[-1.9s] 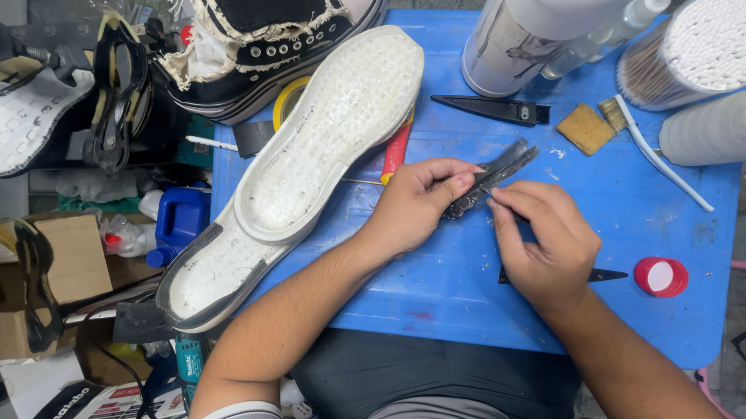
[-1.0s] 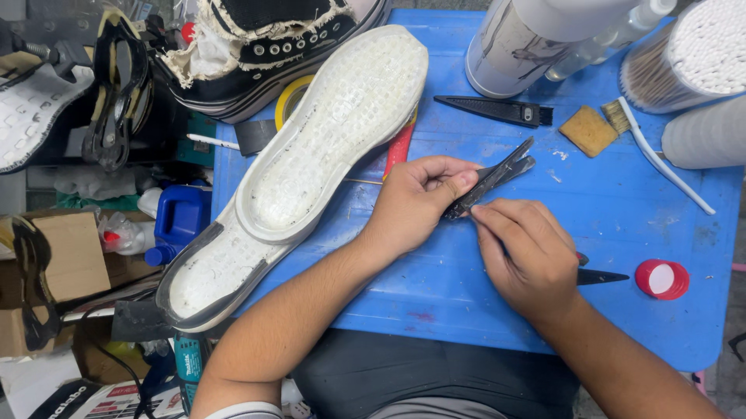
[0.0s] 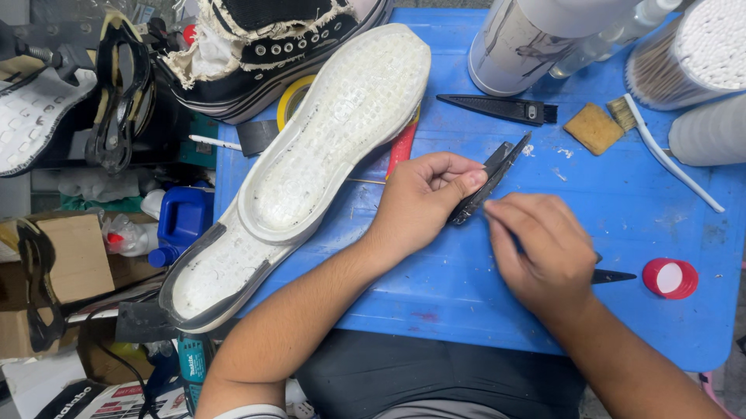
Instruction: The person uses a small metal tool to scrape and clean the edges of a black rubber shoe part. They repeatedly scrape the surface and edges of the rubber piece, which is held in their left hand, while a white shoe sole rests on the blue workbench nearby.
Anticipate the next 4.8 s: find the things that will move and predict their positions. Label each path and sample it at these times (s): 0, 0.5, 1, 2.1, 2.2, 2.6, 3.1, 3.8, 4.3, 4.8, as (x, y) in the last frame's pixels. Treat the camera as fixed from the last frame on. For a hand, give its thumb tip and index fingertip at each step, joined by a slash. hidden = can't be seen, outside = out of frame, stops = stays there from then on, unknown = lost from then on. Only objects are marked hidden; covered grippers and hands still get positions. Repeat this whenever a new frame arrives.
black curved rubber shoe piece: (490, 182) (487, 178) (468, 168) (485, 185) (489, 189) stops
small metal blade tool with red and black handle: (596, 256) (590, 259) hidden (519, 192) (514, 192) (509, 197) (502, 203) stops
left hand: (480, 178)/(483, 174) (476, 174)/(479, 170) (454, 151)/(462, 154) (473, 182)/(486, 154) (474, 184)/(486, 159) (481, 190)/(488, 170) (482, 192)/(486, 173) (480, 187)/(485, 169) stops
right hand: (492, 212)/(493, 204) (482, 224)/(484, 214) (483, 220)/(494, 214) (461, 254)/(512, 188) (457, 244)/(507, 194) (457, 239)/(512, 209) (458, 239)/(506, 218) (457, 232)/(494, 230) (459, 231)/(503, 216) (458, 232)/(506, 217)

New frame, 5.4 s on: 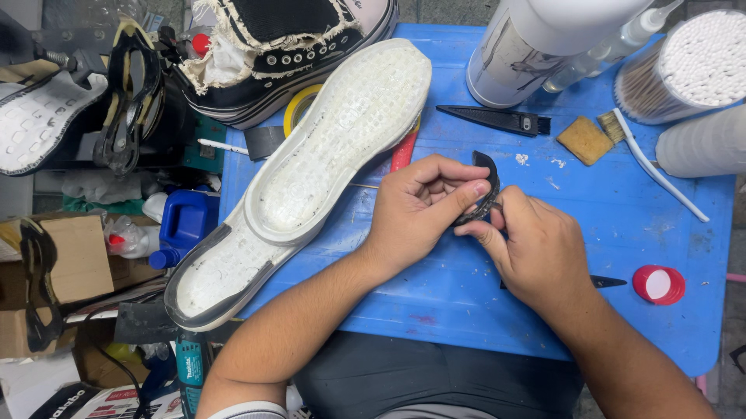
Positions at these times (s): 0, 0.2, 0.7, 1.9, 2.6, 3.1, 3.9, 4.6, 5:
small metal blade tool with red and black handle: (497, 206) (497, 204) (498, 201) hidden (496, 205) (492, 208) (488, 215) (502, 221) (494, 225)
right hand: (461, 231)/(501, 223) (459, 229)/(497, 223) (459, 228)/(497, 213) (454, 229)/(496, 228) (456, 230)/(502, 225) (453, 230)/(496, 226) (454, 228)/(491, 227) (462, 239)/(492, 237) (458, 234)/(478, 231)

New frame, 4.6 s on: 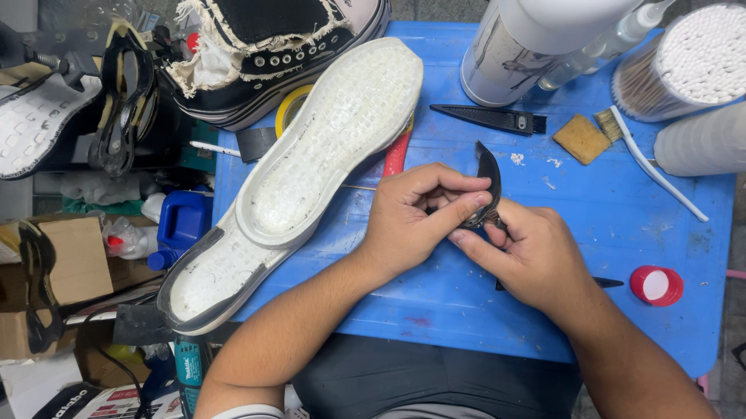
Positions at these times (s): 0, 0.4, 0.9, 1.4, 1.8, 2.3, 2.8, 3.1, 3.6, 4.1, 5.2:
black curved rubber shoe piece: (492, 190) (489, 190) (443, 219) (449, 233) (454, 214) (468, 228) (464, 230) (462, 227) (466, 236) (464, 238) (460, 243)
small metal blade tool with red and black handle: (498, 221) (489, 226) (553, 221) (518, 226) (524, 216) (518, 206) (521, 214) (520, 228) (534, 221) (546, 214) (585, 195)
left hand: (479, 203)/(483, 186) (474, 199)/(480, 182) (463, 195)/(469, 185) (480, 206)/(481, 204) (469, 183)/(476, 196) (464, 209)/(474, 184) (461, 207)/(474, 190) (461, 200)/(469, 187) (463, 217)/(475, 198) (460, 220)/(471, 204) (453, 209)/(452, 200)
right hand: (457, 240)/(487, 238) (453, 236)/(473, 232) (508, 211)/(510, 189) (478, 220)/(487, 214) (490, 213)/(494, 201) (499, 212)/(501, 199) (496, 222)/(489, 206) (490, 239)/(489, 226) (494, 229)/(491, 216) (487, 227)/(485, 216) (487, 229)/(481, 217)

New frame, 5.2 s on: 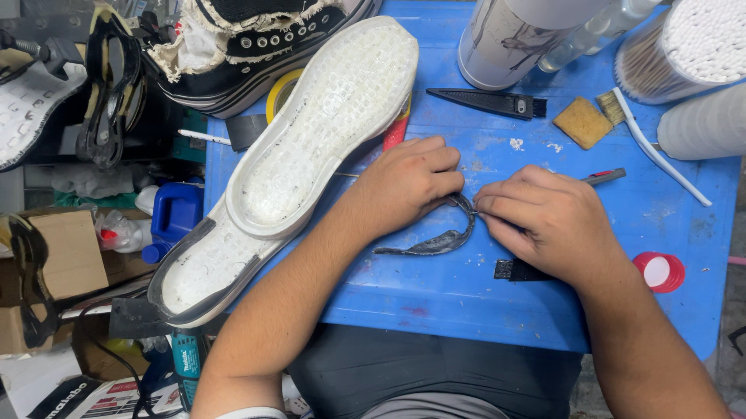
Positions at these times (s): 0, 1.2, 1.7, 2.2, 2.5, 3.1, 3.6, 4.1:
black curved rubber shoe piece: (458, 233) (467, 169) (467, 171) (458, 173) (458, 172) (461, 178) (478, 183) (492, 199)
small metal blade tool with red and black handle: (589, 182) (543, 184) (515, 197) (548, 209) (520, 208) (532, 206) (597, 217) (597, 217)
left hand: (451, 197)/(450, 187) (466, 168)/(462, 180) (462, 161)/(464, 174) (451, 151)/(461, 165) (454, 151)/(462, 167) (435, 144)/(444, 187) (467, 175)/(473, 196) (452, 153)/(472, 190)
right hand: (486, 218)/(480, 205) (518, 176)/(528, 161) (496, 194)/(501, 191) (476, 233)/(484, 232) (480, 218)/(482, 209) (507, 206)/(512, 198) (482, 216)/(484, 205) (521, 209)/(508, 160)

